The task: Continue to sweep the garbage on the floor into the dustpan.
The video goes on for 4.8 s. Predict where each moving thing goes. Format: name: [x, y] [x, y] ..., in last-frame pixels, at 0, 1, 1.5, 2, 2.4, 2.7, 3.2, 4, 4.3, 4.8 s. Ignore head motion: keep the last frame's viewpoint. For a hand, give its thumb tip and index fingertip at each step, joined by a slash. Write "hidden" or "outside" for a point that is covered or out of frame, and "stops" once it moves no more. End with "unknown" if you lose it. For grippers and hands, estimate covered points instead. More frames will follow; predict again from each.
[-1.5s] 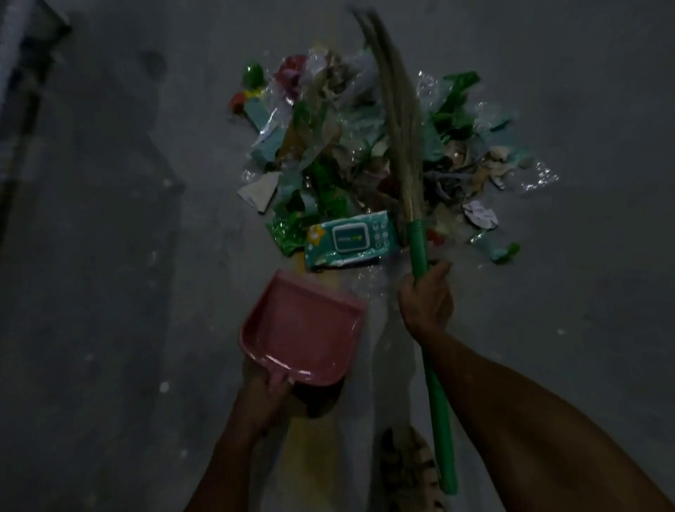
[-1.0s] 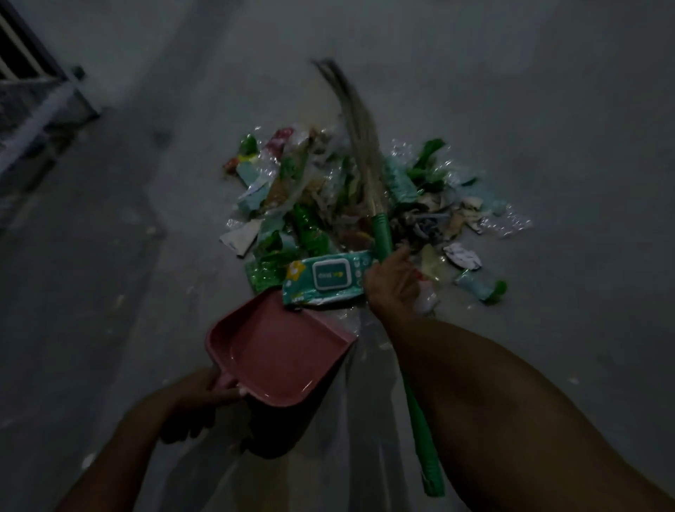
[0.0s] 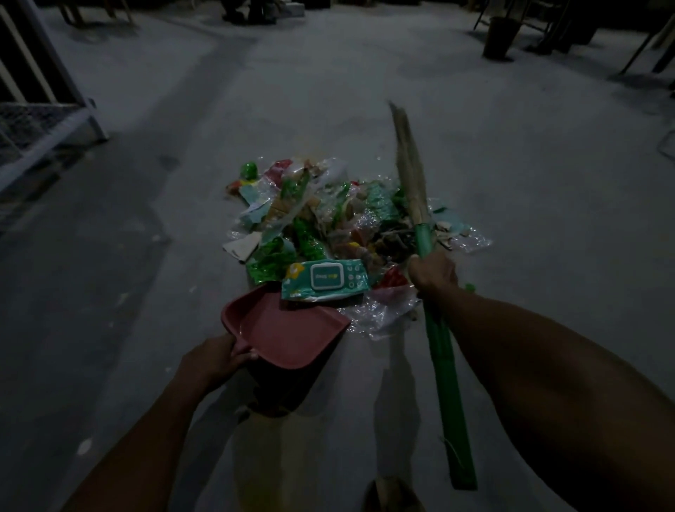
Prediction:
red plastic dustpan: [285, 328] [298, 320] [297, 322] [294, 324] [293, 324] [298, 324] [318, 324] [326, 307] [321, 305] [303, 293]
straw broom with green handle: [426, 251] [419, 297] [428, 293] [424, 298] [439, 302] [437, 315] [431, 327] [452, 284] [435, 293] [417, 315]
teal wet wipes packet: [325, 280] [325, 280] [325, 280] [325, 280] [325, 280] [325, 280] [325, 280] [325, 280] [325, 280] [303, 265]
pile of plastic and cardboard scraps: [337, 216] [337, 216] [337, 216] [337, 216] [337, 216] [337, 216] [337, 216] [337, 216] [334, 215] [319, 215]
left hand: [257, 354]/[237, 357] [271, 345]/[248, 343] [273, 348]/[249, 351] [270, 349]/[248, 351] [270, 349]/[243, 354] [269, 346]/[244, 347] [295, 338]/[272, 335] [303, 320]/[283, 316] [299, 318]/[285, 311] [284, 304]/[262, 305]
right hand: [414, 257]/[430, 256] [406, 307]/[415, 312] [417, 307]/[432, 300] [410, 305]/[428, 303] [421, 309]/[443, 308] [425, 332]/[440, 326] [423, 346]/[433, 339] [435, 292]/[455, 292] [425, 305]/[442, 302] [416, 333]/[426, 330]

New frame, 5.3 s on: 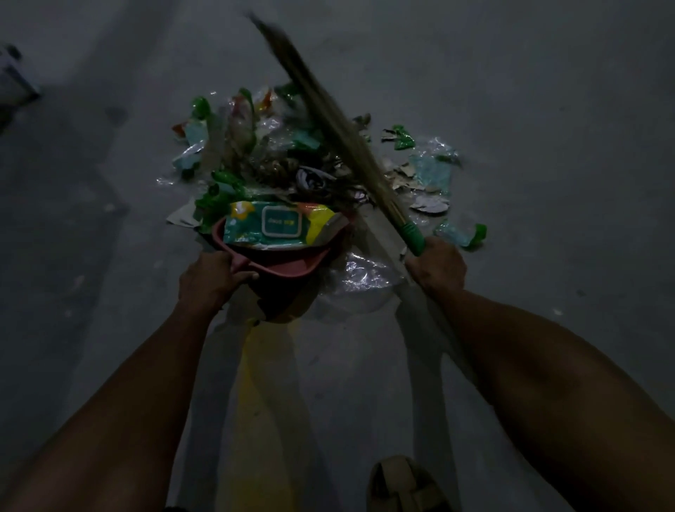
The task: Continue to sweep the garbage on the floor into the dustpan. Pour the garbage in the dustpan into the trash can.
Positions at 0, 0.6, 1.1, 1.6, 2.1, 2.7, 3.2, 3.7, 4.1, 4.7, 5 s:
red plastic dustpan: [278, 259] [274, 259] [261, 262] [196, 229] [1, 212] outside hidden hidden hidden hidden hidden
straw broom with green handle: [415, 240] [379, 227] [363, 256] [321, 218] [228, 178] outside outside hidden hidden hidden hidden
pile of plastic and cardboard scraps: [290, 158] [283, 161] [294, 173] [253, 133] stops
left hand: [256, 276]/[228, 281] [250, 272]/[226, 276] [247, 279]/[225, 286] [172, 242]/[144, 258] outside outside unknown
right hand: [407, 256]/[421, 252] [382, 247]/[395, 238] [370, 277]/[376, 265] [334, 243]/[338, 228] [251, 216]/[258, 203] outside/[16, 245] outside unknown

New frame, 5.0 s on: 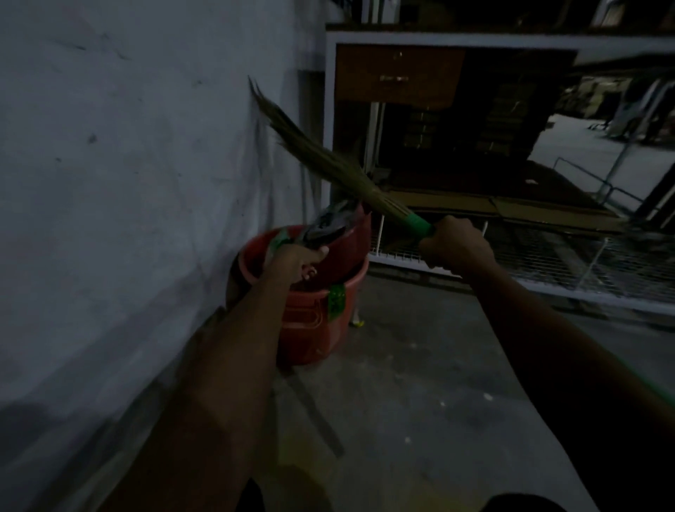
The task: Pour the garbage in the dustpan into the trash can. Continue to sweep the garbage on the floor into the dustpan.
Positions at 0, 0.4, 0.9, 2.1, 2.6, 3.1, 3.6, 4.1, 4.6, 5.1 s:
red plastic dustpan: [343, 243] [349, 218] [342, 206] [577, 307] [584, 345] [483, 346] [552, 406] [665, 469] outside outside
straw broom with green handle: [418, 226] [413, 211] [414, 203] outside [648, 467] outside outside outside outside hidden
teal wet wipes packet: hidden [326, 213] [295, 277] stops
left hand: [332, 250]/[308, 250] [334, 222]/[328, 240] [346, 220]/[343, 239] [562, 344]/[533, 346] [576, 382]/[549, 385] [478, 383]/[459, 385] [540, 446]/[516, 444] [643, 506]/[602, 493] outside outside
right hand: [424, 251]/[434, 253] [415, 235]/[427, 233] [414, 225]/[429, 219] outside [630, 481]/[641, 489] unknown

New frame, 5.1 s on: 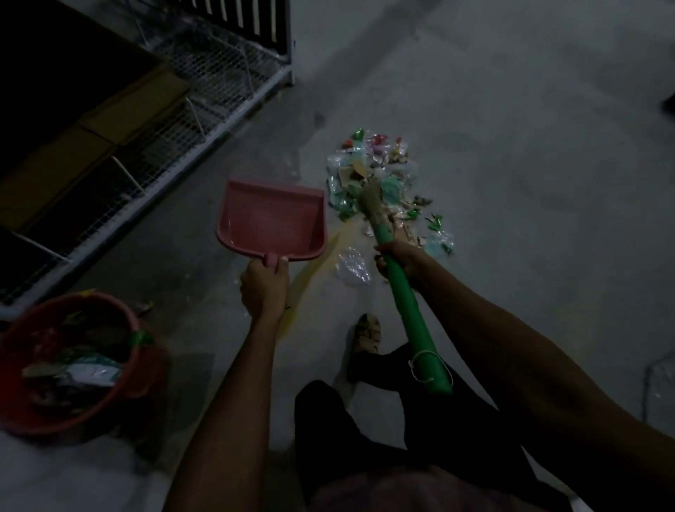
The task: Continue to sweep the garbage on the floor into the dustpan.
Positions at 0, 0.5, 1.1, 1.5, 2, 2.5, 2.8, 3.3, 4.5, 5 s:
red plastic dustpan: [272, 221] [329, 194] [401, 81] [446, 72] [395, 137] [351, 140] [338, 126] [343, 136] [314, 146] [301, 156]
straw broom with green handle: [388, 248] [469, 268] [486, 214] [443, 199] [370, 257] [353, 212] [347, 191] [339, 206] [302, 207] [293, 214]
pile of plastic and cardboard scraps: [380, 182] [380, 182] [380, 182] [380, 182] [380, 182] [387, 136] [380, 115] [372, 118] [360, 129] [358, 134]
left hand: [284, 255]/[273, 272] [342, 236]/[324, 264] [389, 123]/[371, 144] [409, 97]/[398, 100] [368, 153]/[359, 154] [331, 151]/[323, 154] [318, 136]/[311, 138] [318, 144]/[312, 146] [288, 155]/[282, 156] [279, 165]/[271, 165]
right hand: [376, 253]/[379, 254] [458, 265]/[457, 264] [464, 206]/[467, 215] [421, 197]/[425, 202] [356, 249]/[355, 257] [342, 210]/[352, 216] [326, 191]/[341, 196] [327, 204]/[330, 208] [281, 205]/[292, 214] [279, 207]/[280, 219]

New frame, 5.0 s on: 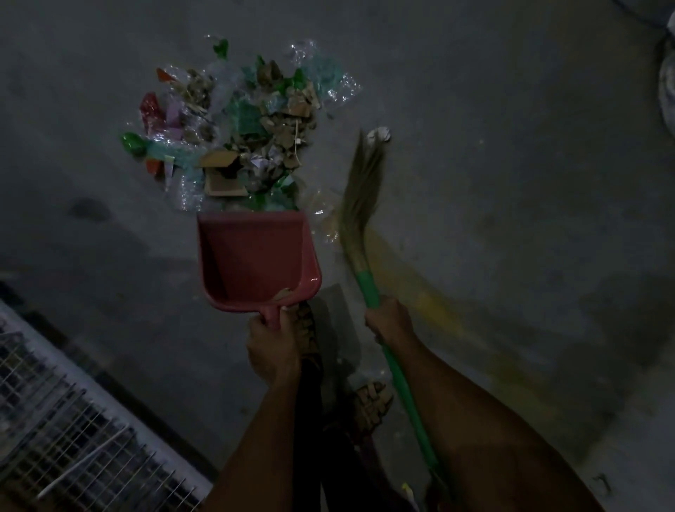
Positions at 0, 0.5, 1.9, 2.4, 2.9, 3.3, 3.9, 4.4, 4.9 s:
red plastic dustpan: [258, 261] [239, 292] [268, 135] outside [312, 22] [362, 29] [427, 169] [439, 270] [417, 280]
straw broom with green handle: [370, 292] [353, 247] [377, 91] outside outside outside [482, 98] [478, 142] [441, 156]
pile of plastic and cardboard scraps: [237, 129] [218, 129] [234, 47] [247, 12] [234, 62] [252, 92] [237, 137] [237, 137] [234, 147]
left hand: [280, 309]/[270, 323] [257, 331]/[248, 348] [308, 162]/[298, 183] [350, 21]/[344, 51] [346, 25]/[353, 51] [404, 32]/[414, 54] [475, 165]/[478, 182] [481, 264]/[489, 279] [463, 278]/[469, 293]
right hand: [363, 317]/[370, 315] [351, 281]/[359, 255] [394, 110]/[383, 105] outside outside/[376, 0] outside [503, 112]/[498, 112] [489, 159]/[492, 160] [462, 177]/[463, 176]

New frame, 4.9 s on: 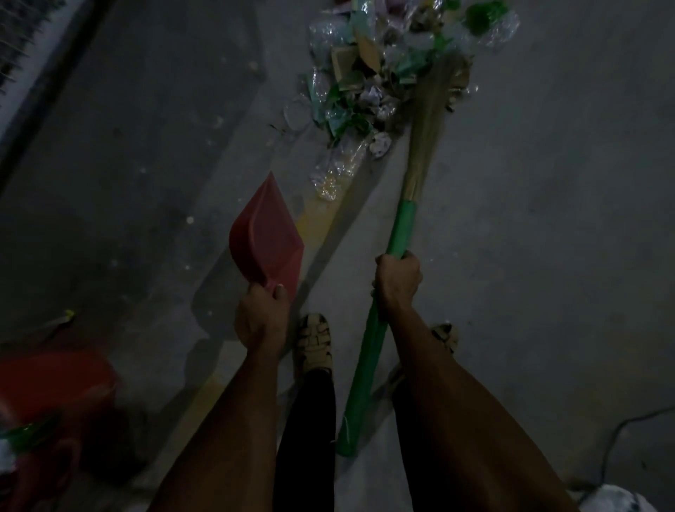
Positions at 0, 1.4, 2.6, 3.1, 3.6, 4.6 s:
red plastic dustpan: [267, 238] [392, 194] [407, 202] [386, 213] [384, 214] [380, 221]
straw broom with green handle: [401, 232] [477, 151] [448, 136] [408, 114] [437, 135] [449, 142]
pile of plastic and cardboard scraps: [385, 69] [409, 65] stops
left hand: [279, 285]/[266, 297] [419, 247]/[391, 251] [411, 224]/[389, 215] [384, 250]/[368, 246] [379, 244]/[371, 227] [371, 240]/[361, 232]
right hand: [385, 261]/[386, 261] [476, 178]/[487, 178] [451, 150]/[459, 145] [405, 127]/[414, 118] [428, 143]/[437, 139] [444, 153]/[454, 144]

